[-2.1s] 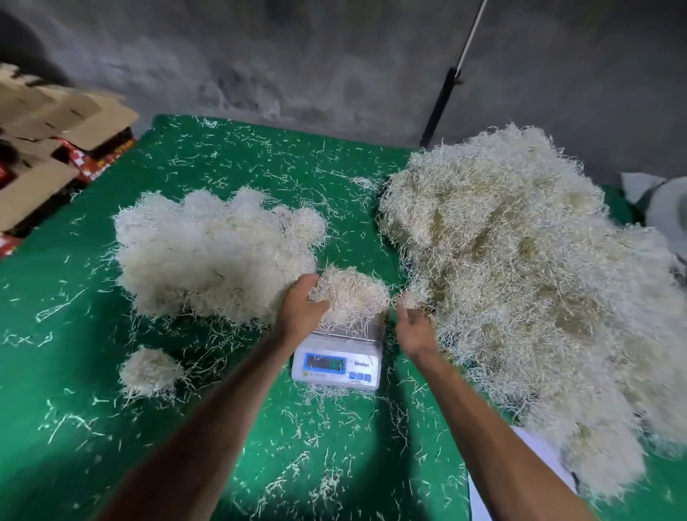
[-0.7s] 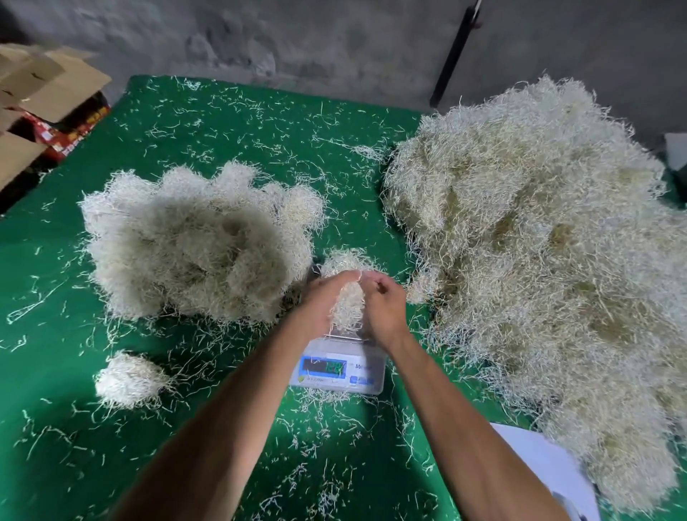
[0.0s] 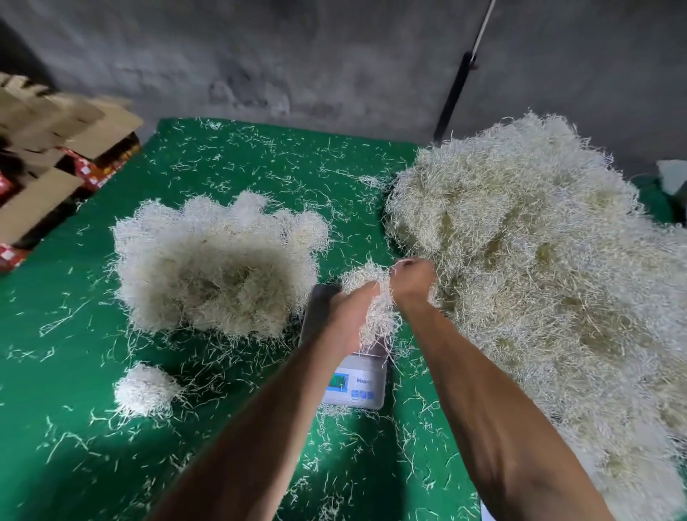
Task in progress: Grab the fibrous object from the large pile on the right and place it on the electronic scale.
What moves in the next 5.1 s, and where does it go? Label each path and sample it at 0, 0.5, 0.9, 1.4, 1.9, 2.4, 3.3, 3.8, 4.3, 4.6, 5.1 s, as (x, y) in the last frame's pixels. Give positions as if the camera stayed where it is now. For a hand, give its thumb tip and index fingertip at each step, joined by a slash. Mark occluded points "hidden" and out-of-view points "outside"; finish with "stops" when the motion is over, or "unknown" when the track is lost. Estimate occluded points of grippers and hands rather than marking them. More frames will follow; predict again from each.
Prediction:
clump of pale shredded fibers: (371, 303) (314, 314) (340, 314) (333, 325) (332, 320) (340, 310) (346, 319) (346, 319) (347, 305) (364, 295) (316, 323)
left hand: (376, 282)/(353, 298) (304, 285)/(304, 295) (338, 338)/(313, 295) (313, 295)/(309, 307) (320, 301)/(331, 299) (312, 298)/(302, 317) (298, 331)/(296, 318) (269, 331)/(283, 327) (335, 294)/(335, 290) (341, 295)/(345, 293) (318, 342)/(320, 329)
right hand: (401, 273)/(396, 271) (457, 260)/(451, 275) (382, 290)/(386, 286) (381, 299)/(385, 319) (323, 324)/(332, 305) (380, 284)/(375, 298) (391, 337)/(402, 328) (393, 358)/(403, 349) (361, 293)/(367, 288) (366, 271)/(377, 264) (305, 285)/(302, 275)

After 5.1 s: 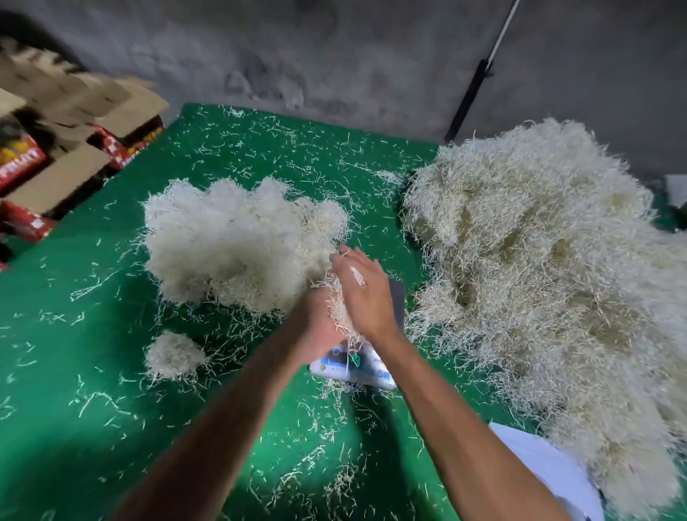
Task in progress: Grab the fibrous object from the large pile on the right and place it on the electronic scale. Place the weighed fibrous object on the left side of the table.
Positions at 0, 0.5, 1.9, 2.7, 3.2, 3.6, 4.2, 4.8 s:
clump of pale shredded fibers: (341, 301) (268, 310) (203, 317) stops
clump of pale shredded fibers: hidden hidden hidden (441, 334) (458, 425) (412, 438) (399, 441) (389, 383)
left hand: (346, 316)/(349, 303) (271, 287)/(285, 290) (280, 288)/(310, 291) (455, 305)/(447, 292) (434, 412)/(444, 394) (408, 393)/(420, 391) (388, 385)/(395, 394) (380, 322)/(385, 340)
right hand: (339, 260)/(334, 252) (238, 298)/(230, 271) (348, 283)/(340, 291) (437, 347)/(436, 333) (477, 368)/(482, 364) (425, 424)/(418, 430) (411, 397)/(402, 390) (413, 358)/(402, 389)

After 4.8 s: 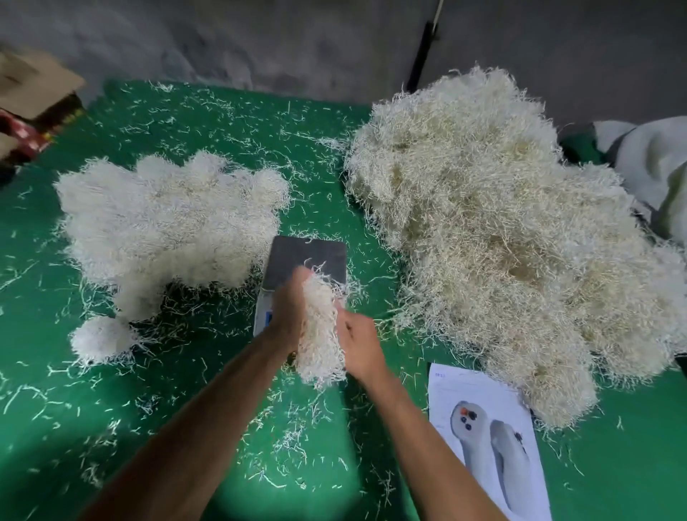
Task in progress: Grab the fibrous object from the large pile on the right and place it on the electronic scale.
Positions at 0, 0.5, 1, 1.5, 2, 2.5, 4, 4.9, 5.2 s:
clump of pale shredded fibers: (320, 331) (284, 202) (225, 114) (286, 132) (302, 239) (303, 244) (307, 243) (329, 238) (339, 239)
left hand: (309, 275)/(313, 291) (272, 192)/(297, 204) (254, 77)/(254, 98) (288, 134)/(265, 144) (287, 233)/(273, 239) (270, 258)/(257, 246) (315, 246)/(289, 201) (339, 225)/(323, 231) (348, 227)/(331, 230)
right hand: (338, 303)/(336, 337) (297, 197)/(305, 179) (262, 97)/(278, 101) (294, 145)/(323, 127) (329, 237)/(342, 238) (341, 261)/(355, 247) (342, 256)/(347, 239) (412, 218)/(418, 243) (368, 217)/(380, 225)

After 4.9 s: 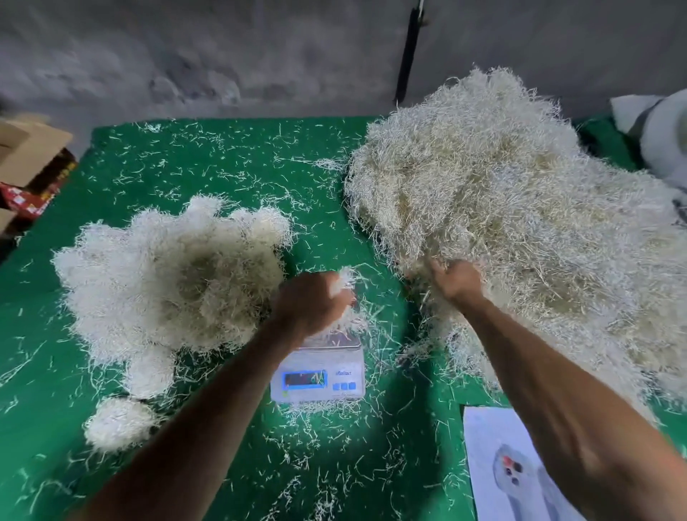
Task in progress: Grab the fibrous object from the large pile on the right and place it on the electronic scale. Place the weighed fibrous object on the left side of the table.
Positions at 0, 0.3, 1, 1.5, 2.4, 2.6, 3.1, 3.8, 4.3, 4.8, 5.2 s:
clump of pale shredded fibers: (339, 303) (350, 304) (318, 309) (319, 322) (325, 309) (332, 296) (293, 294) (226, 339) (184, 362) (194, 377) (194, 377)
left hand: (349, 286)/(332, 288) (359, 286)/(341, 287) (312, 317)/(291, 285) (284, 347)/(280, 344) (289, 307)/(279, 290) (319, 301)/(321, 296) (282, 298)/(299, 296) (161, 345)/(201, 337) (85, 378)/(114, 363) (258, 324)/(263, 319) (414, 306)/(404, 285)
right hand: (426, 256)/(435, 279) (378, 269)/(393, 272) (345, 293)/(344, 306) (382, 313)/(374, 312) (351, 302)/(373, 291) (331, 296)/(338, 288) (275, 303)/(282, 273) (131, 362)/(130, 345) (101, 364)/(137, 374) (274, 307)/(270, 324) (410, 312)/(413, 295)

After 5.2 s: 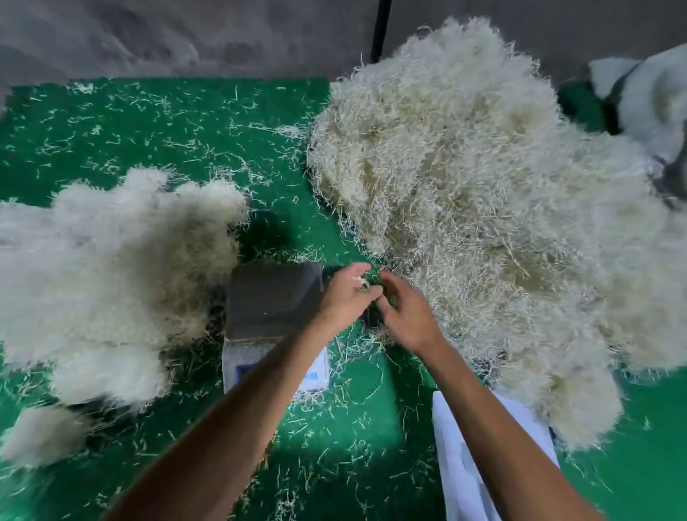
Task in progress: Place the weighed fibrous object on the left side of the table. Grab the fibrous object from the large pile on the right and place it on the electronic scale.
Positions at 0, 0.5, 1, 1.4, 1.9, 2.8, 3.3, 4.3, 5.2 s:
clump of pale shredded fibers: hidden (372, 326) (380, 349) (394, 324) (371, 324) (339, 299) (325, 271) (410, 172) (244, 163)
left hand: (380, 288)/(371, 265) (378, 345)/(387, 339) (379, 381)/(375, 379) (391, 322)/(392, 338) (361, 320)/(363, 325) (329, 277)/(344, 289) (380, 249)/(364, 245) (427, 189)/(392, 139) (262, 197)/(221, 149)
right hand: (376, 295)/(380, 275) (394, 338)/(390, 330) (398, 324)/(405, 306) (380, 357)/(372, 364) (367, 351)/(359, 359) (379, 295)/(371, 267) (474, 228)/(485, 217) (464, 167)/(467, 133) (338, 108)/(349, 109)

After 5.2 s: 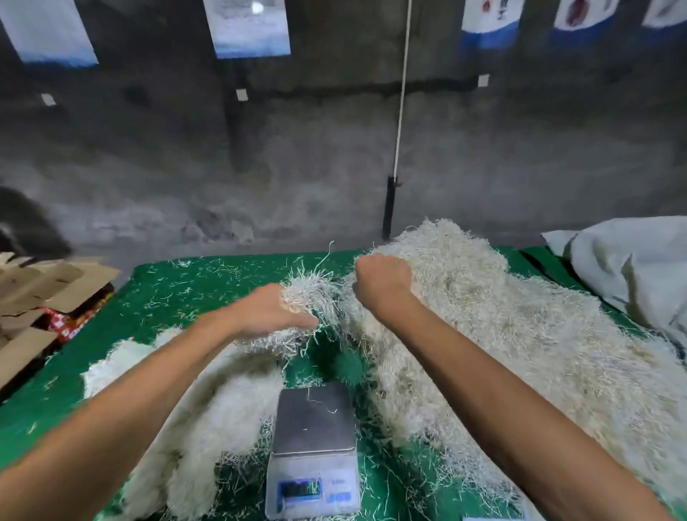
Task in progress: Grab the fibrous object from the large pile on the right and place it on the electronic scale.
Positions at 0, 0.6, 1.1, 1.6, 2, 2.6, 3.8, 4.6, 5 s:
clump of pale shredded fibers: (304, 306) (279, 311) (242, 328) (245, 329) (270, 354) (303, 411) (303, 411) (295, 367) (247, 347)
left hand: (319, 323)/(293, 299) (250, 307)/(261, 309) (219, 320)/(245, 323) (232, 313)/(265, 321) (263, 326)/(279, 328) (246, 395)/(262, 400) outside (274, 369)/(278, 361) (232, 342)/(258, 335)
right hand: (358, 277)/(365, 277) (284, 306)/(272, 312) (228, 334)/(220, 337) (235, 336)/(226, 314) (267, 355)/(269, 326) (347, 381)/(340, 400) outside (279, 357)/(301, 353) (232, 357)/(237, 344)

